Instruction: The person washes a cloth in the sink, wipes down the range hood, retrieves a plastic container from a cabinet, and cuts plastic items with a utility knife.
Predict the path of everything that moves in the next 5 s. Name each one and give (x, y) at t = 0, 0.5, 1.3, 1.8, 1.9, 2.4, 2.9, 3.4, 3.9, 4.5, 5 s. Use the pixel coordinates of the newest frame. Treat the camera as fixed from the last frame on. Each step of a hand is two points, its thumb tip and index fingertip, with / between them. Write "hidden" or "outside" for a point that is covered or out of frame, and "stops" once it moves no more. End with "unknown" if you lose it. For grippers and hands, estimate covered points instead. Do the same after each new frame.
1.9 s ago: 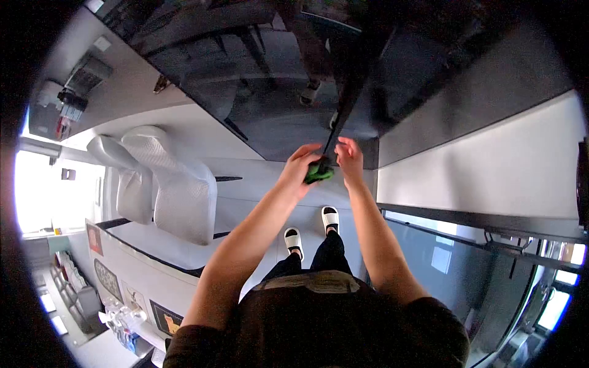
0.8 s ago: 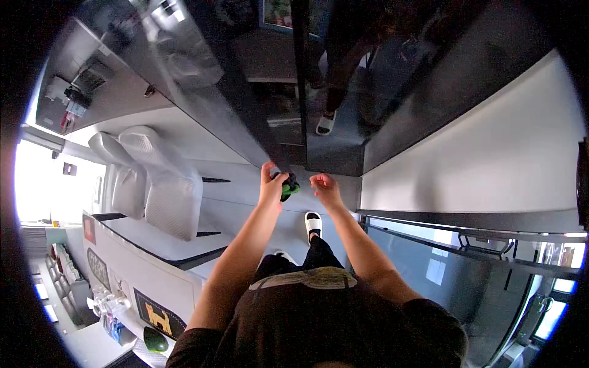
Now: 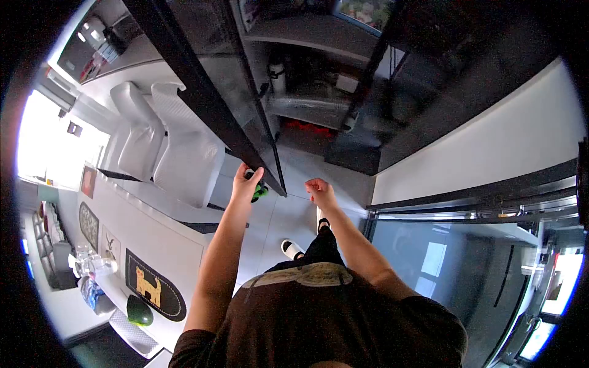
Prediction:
green and black cloth: (259, 189) (215, 190) (200, 173) (243, 170) (245, 168) (257, 145) (271, 122) (273, 116) (270, 117) (278, 129) (291, 134)
dark glass cabinet door: (216, 83) (197, 104) (189, 117) (172, 110) stops
plastic sleeve of clear cups: (308, 104) (308, 104) (308, 104) (310, 106) (309, 107) (284, 109) (292, 115) (293, 109) (300, 110) (297, 109) (303, 111)
left hand: (264, 169)/(257, 165) (207, 169)/(203, 166) (191, 156)/(181, 162) (230, 157)/(223, 163) (234, 155)/(229, 158) (256, 137)/(257, 134) (280, 117)/(275, 120) (284, 111)/(274, 115) (281, 113)/(274, 116) (269, 114)/(273, 116) (297, 119)/(280, 111)
right hand: (305, 185)/(305, 184) (284, 183)/(285, 184) (283, 120)/(286, 111) (286, 109)/(285, 94) (290, 110)/(287, 95) (289, 113)/(280, 93) (301, 121)/(290, 102) (304, 114)/(292, 97) (313, 113)/(300, 98) stops

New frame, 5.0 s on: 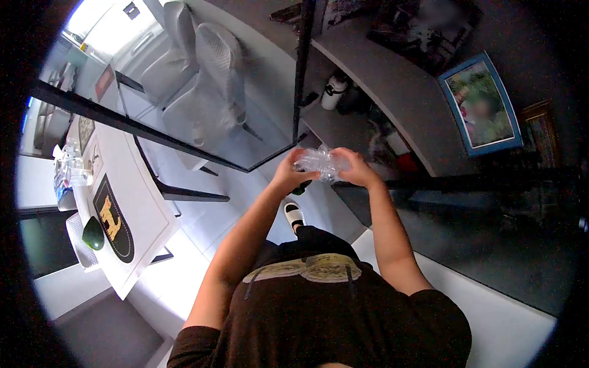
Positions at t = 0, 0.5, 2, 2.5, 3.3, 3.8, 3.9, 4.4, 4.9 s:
green and black cloth: (300, 186) (294, 187) (297, 187) (282, 192) hidden hidden hidden hidden (325, 170)
plastic sleeve of clear cups: (329, 164) (331, 164) (341, 166) (348, 155) (348, 155) (348, 155) (353, 154) (345, 156) (350, 153)
left hand: (316, 176)/(306, 150) (303, 168)/(300, 156) (316, 172)/(300, 157) (304, 179)/(298, 163) (328, 197)/(341, 177) (322, 194)/(329, 167) (312, 190)/(316, 162) (332, 167)/(321, 148) (342, 158)/(339, 145)
right hand: (340, 173)/(333, 153) (333, 177)/(332, 154) (336, 173)/(331, 155) (343, 155)/(339, 147) (349, 153)/(343, 143) (359, 150)/(353, 146) (362, 148)/(354, 145) (357, 154)/(350, 144) (358, 153)/(354, 142)

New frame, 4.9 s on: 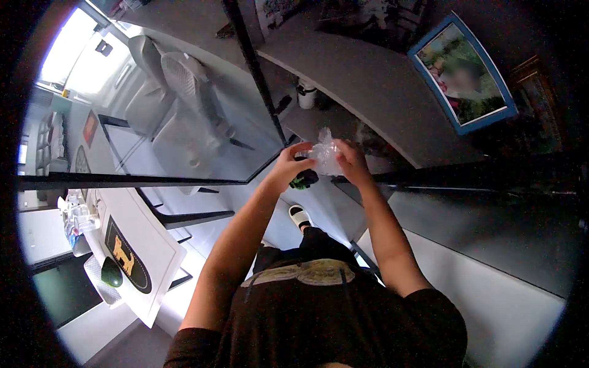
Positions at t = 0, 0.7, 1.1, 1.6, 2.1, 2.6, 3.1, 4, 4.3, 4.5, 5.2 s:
green and black cloth: (304, 179) (292, 183) (245, 200) (183, 216) (174, 218) (201, 255) (230, 286) (205, 296) (211, 284) (189, 282) outside
dark glass cabinet door: (166, 106) (166, 106) (166, 106) (166, 106) (164, 110) (123, 149) (312, 189) (372, 143) (370, 172) (370, 172) hidden
plastic sleeve of clear cups: (328, 156) (318, 148) (322, 116) (320, 137) (336, 147) (336, 147) hidden hidden hidden hidden hidden
clear plastic cup: hidden (289, 165) (250, 178) (184, 198) (182, 205) (210, 242) (250, 283) (214, 273) (231, 257) (193, 256) (141, 354)
left hand: (318, 164)/(315, 150) (296, 168)/(286, 161) (241, 183)/(236, 180) (176, 199)/(152, 200) (177, 204)/(153, 178) (208, 246)/(184, 208) (243, 284)/(227, 243) (199, 283)/(199, 280) (207, 266)/(206, 263) (182, 268)/(180, 264) (155, 365)/(136, 357)
right hand: (332, 156)/(330, 143) (311, 159)/(313, 134) (314, 122)/(328, 100) (310, 131)/(316, 114) (243, 192)/(242, 182) (138, 245)/(141, 236) (311, 278)/(329, 268) (396, 231)/(410, 231) (350, 248)/(363, 248) (207, 274)/(200, 235) (146, 352)/(132, 344)

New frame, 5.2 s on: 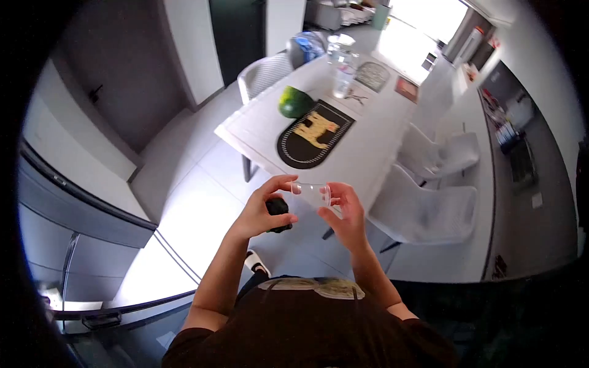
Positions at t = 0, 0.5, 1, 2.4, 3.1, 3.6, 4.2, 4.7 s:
green and black cloth: (278, 213) (148, 143) (133, 88) (220, 14) (281, 5) (327, 5) (375, 14) (417, 33)
clear plastic cup: (310, 195) (165, 123) (147, 77) (229, 11) (288, 5) (333, 6) (380, 15) (422, 35)
left hand: (296, 219)/(294, 175) (157, 141)/(156, 115) (142, 85)/(138, 75) (224, 13)/(230, 10) (283, 5)/(291, 4) (329, 6)/(336, 7) (376, 14)/(383, 17) (419, 33)/(424, 36)
right hand: (318, 210)/(328, 185) (175, 128)/(179, 109) (154, 77)/(155, 68) (229, 12)/(235, 6) (286, 5)/(294, 3) (331, 6)/(337, 5) (378, 15)/(383, 15) (421, 35)/(426, 35)

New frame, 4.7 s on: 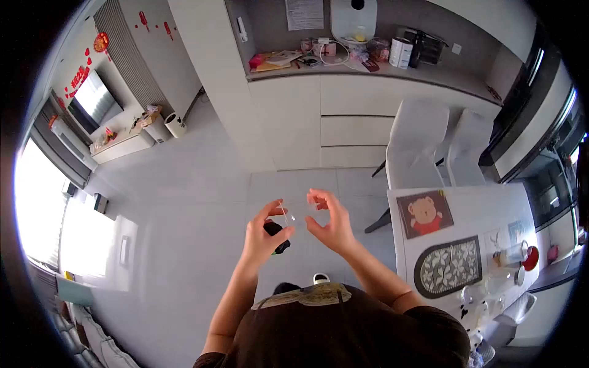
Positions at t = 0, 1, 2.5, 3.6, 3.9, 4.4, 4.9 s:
green and black cloth: (277, 236) (250, 80) (277, 87) outside outside hidden hidden
clear plastic cup: (298, 211) (261, 72) (292, 87) outside hidden hidden hidden
red utility knife: (296, 63) (296, 63) (320, 90) outside hidden hidden hidden
left hand: (290, 229)/(281, 202) (255, 75)/(255, 70) (282, 78)/(302, 89) outside unknown
right hand: (309, 218)/(312, 192) (300, 59)/(302, 58) (317, 94)/(319, 93) outside unknown

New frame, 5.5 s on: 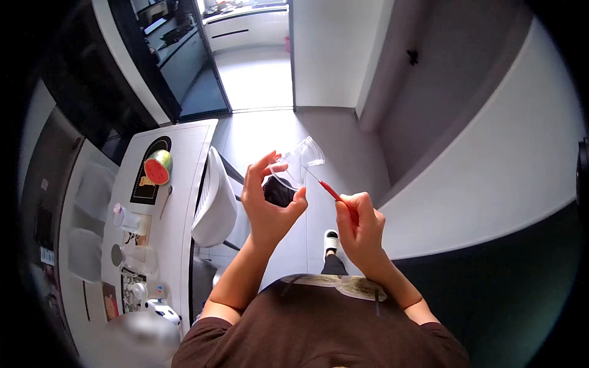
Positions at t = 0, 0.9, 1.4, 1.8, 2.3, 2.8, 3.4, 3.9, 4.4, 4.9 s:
green and black cloth: (279, 190) (266, 34) (248, 18) (238, 9) (239, 3) (230, 5) (217, 7) (204, 8) (197, 9) (191, 11)
clear plastic cup: (298, 161) (268, 25) (249, 13) (238, 5) outside (230, 2) (216, 4) (204, 6) (196, 8) (190, 10)
red utility knife: (331, 191) (282, 32) (261, 17) (248, 9) (247, 2) (238, 4) (222, 7) (209, 8) (200, 8) (194, 11)
left hand: (302, 188)/(277, 153) (269, 31)/(268, 30) (252, 16)/(251, 16) (241, 8)/(240, 8) (241, 1)/(240, 2) (231, 4)/(231, 4) (217, 5)/(216, 6) (205, 7)/(205, 8) (197, 8)/(197, 9) (191, 11)/(191, 11)
right hand: (338, 203)/(345, 205) (285, 34)/(288, 34) (263, 18)/(265, 19) (251, 10)/(252, 10) (249, 3)/(250, 3) (239, 4)/(240, 4) (224, 7)/(224, 6) (210, 8)/(211, 7) (202, 8)/(202, 8) (195, 10)/(196, 10)

